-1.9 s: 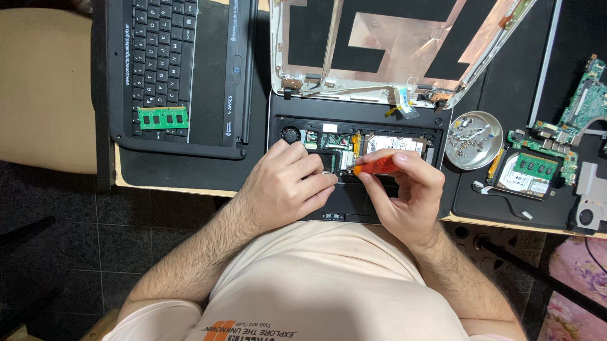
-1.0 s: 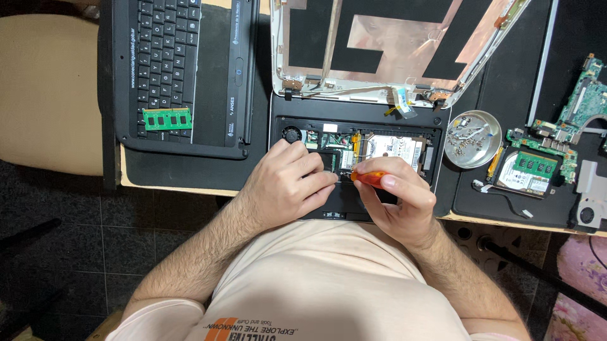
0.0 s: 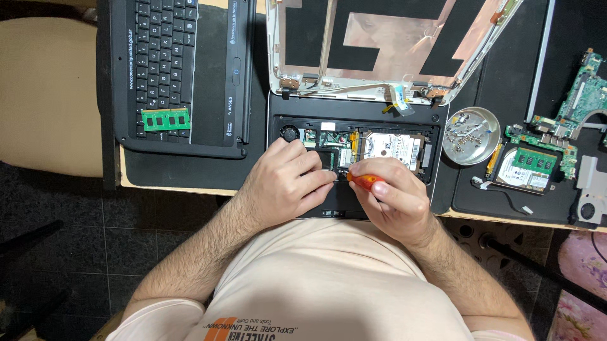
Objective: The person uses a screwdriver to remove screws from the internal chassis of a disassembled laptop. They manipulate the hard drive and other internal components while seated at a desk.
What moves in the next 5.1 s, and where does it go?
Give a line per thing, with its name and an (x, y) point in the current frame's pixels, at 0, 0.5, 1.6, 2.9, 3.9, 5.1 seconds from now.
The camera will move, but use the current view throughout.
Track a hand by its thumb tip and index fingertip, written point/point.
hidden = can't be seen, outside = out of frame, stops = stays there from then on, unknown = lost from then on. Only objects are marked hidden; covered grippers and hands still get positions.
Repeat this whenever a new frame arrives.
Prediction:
orange-handled screwdriver: (363, 181) (370, 182) (370, 180) (350, 182) (350, 179) (347, 173)
right hand: (353, 181)/(370, 185) (357, 184)/(377, 186) (358, 182)/(383, 183) (344, 179)/(349, 186) (344, 178)/(348, 183) (341, 174)/(352, 177)

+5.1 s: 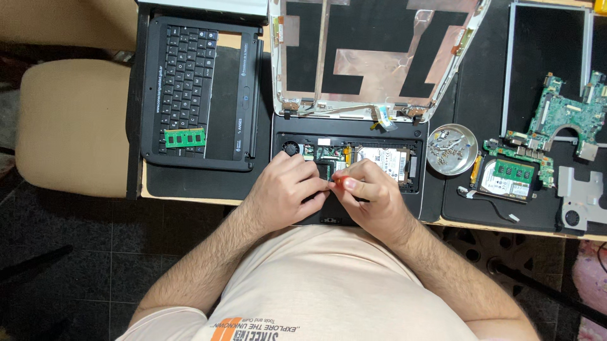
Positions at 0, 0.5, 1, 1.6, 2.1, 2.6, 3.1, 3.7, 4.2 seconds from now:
orange-handled screwdriver: (340, 179) (342, 178) (366, 198) (499, 164) (491, 160) (506, 162) (509, 161) (463, 172) (455, 171)
left hand: (328, 189)/(324, 189) (327, 189)/(325, 188) (334, 190)/(339, 185) (345, 183)/(336, 183) (343, 184)/(335, 183) (343, 184)/(335, 183) (343, 184)/(333, 185) (355, 178)/(343, 183) (349, 202)/(332, 173)
right hand: (336, 181)/(344, 180) (336, 181)/(344, 178) (355, 201)/(368, 191) (486, 163)/(533, 162) (476, 159)/(517, 156) (490, 160)/(536, 159) (493, 161)/(543, 158) (444, 176)/(497, 161) (441, 173)/(491, 162)

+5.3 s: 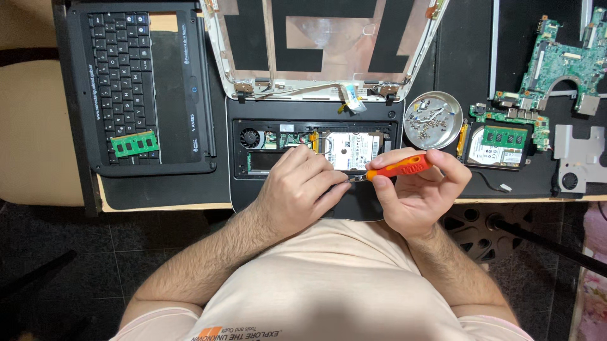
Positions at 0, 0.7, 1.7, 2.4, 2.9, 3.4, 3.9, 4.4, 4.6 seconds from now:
orange-handled screwdriver: (398, 168) (400, 170) (419, 186) (411, 187) (413, 188) (414, 187) (426, 183) (427, 176) (423, 174)
left hand: (351, 181)/(345, 178) (350, 182)/(347, 174) (356, 195)/(367, 184) stops
right hand: (376, 177)/(431, 155) (376, 179)/(435, 159) (402, 184)/(441, 188) (397, 187)/(426, 191) (398, 188)/(429, 193) (398, 185)/(434, 190) (407, 183)/(453, 181) (409, 178)/(456, 170) (403, 175)/(447, 166)

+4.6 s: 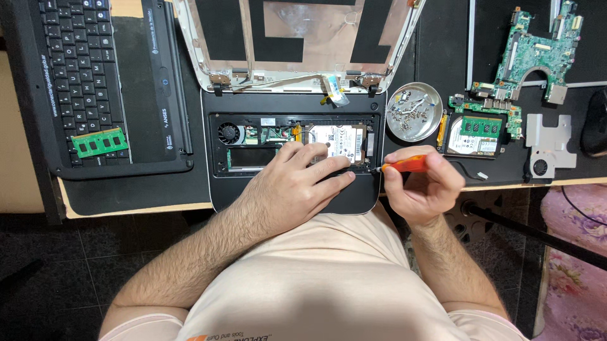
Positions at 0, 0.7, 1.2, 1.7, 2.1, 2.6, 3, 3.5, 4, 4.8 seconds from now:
orange-handled screwdriver: (406, 165) (392, 174) (395, 171) (388, 174) (394, 176) (392, 175) (391, 175) (395, 175) (396, 173) (394, 178)
right hand: (387, 167)/(429, 157) (379, 171)/(403, 169) (379, 171)/(405, 165) (375, 174)/(399, 172) (381, 172)/(408, 174) (379, 177)/(402, 176) (375, 177)/(400, 176) (385, 173)/(411, 175) (378, 176)/(404, 173) (383, 177)/(406, 177)

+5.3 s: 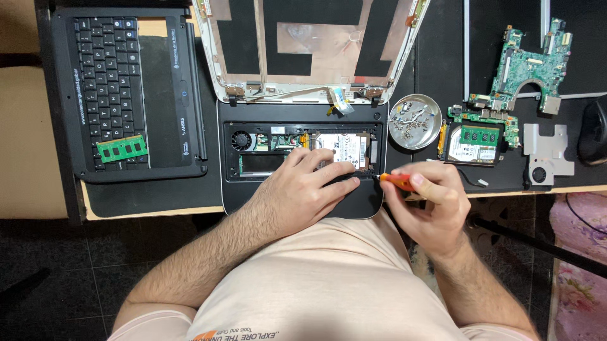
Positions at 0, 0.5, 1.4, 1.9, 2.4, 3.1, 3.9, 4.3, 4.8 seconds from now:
orange-handled screwdriver: (398, 180) (395, 183) (461, 138) (451, 134) (448, 134) (461, 133) (443, 130) (434, 134) (428, 142)
left hand: (343, 194)/(354, 183) (344, 195)/(356, 183) (340, 196)/(357, 180) (365, 165)/(375, 153) (364, 160)/(361, 154) (366, 162)/(361, 155) (371, 158)/(372, 138) (371, 153)/(374, 147) (370, 151)/(371, 148)
right hand: (386, 181)/(411, 180) (382, 183)/(404, 181) (441, 140)/(495, 122) (435, 134)/(477, 124) (434, 132)/(473, 122) (444, 131)/(489, 120) (435, 131)/(481, 114) (424, 135)/(470, 118) (409, 143)/(465, 129)

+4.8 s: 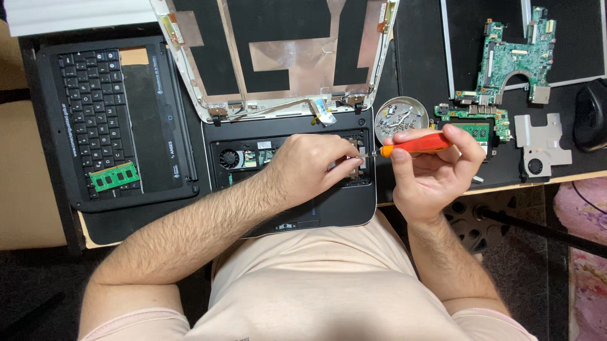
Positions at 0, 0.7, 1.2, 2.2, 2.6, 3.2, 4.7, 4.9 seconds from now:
orange-handled screwdriver: (414, 145) (396, 119) (385, 122) (368, 128) (366, 126) (364, 128) hidden hidden
left hand: (357, 158)/(358, 155) (352, 161)/(354, 136) (351, 161)/(354, 133) (352, 165)/(347, 146) (351, 165)/(345, 149) (348, 166)/(351, 139) stops
right hand: (395, 148)/(449, 129) (382, 121)/(417, 98) (371, 123)/(395, 104) (374, 121)/(398, 123) (370, 127)/(386, 125) (374, 124)/(371, 121) (375, 128)/(374, 124) (371, 131)/(371, 117)

